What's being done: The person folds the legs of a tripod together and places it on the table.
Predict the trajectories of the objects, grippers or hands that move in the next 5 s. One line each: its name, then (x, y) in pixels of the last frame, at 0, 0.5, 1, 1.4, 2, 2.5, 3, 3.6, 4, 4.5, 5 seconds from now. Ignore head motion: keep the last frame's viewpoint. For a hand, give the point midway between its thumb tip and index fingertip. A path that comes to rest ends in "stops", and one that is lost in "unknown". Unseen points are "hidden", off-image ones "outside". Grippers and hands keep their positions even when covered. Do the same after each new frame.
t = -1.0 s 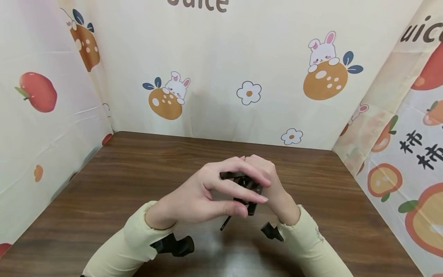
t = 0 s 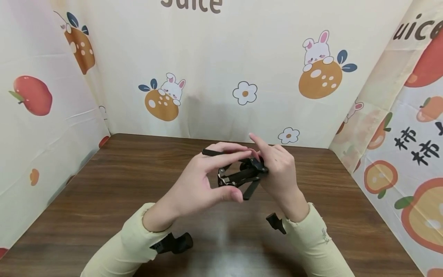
black mini tripod: (244, 173) (243, 169) (234, 169) (230, 167) (229, 166) (226, 173) (222, 177) (219, 177) (226, 169) (238, 144) (239, 157)
left hand: (249, 173) (236, 156) (228, 142) (218, 127) (215, 124) (211, 129) (206, 128) (204, 127) (212, 133) (210, 142) (209, 155)
right hand: (251, 143) (253, 145) (243, 152) (242, 157) (238, 158) (232, 156) (229, 157) (228, 158) (234, 160) (243, 145) (250, 139)

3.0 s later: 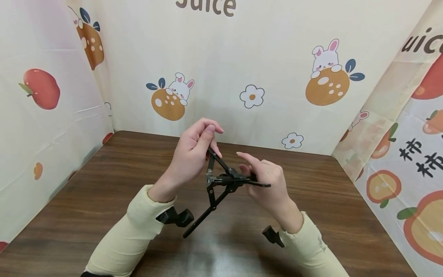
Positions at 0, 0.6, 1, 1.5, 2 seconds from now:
black mini tripod: (233, 180) (230, 180) (236, 172) (247, 147) (246, 160)
left hand: (219, 131) (217, 129) (224, 135) (218, 144) (216, 156)
right hand: (240, 159) (238, 161) (243, 163) (253, 148) (259, 142)

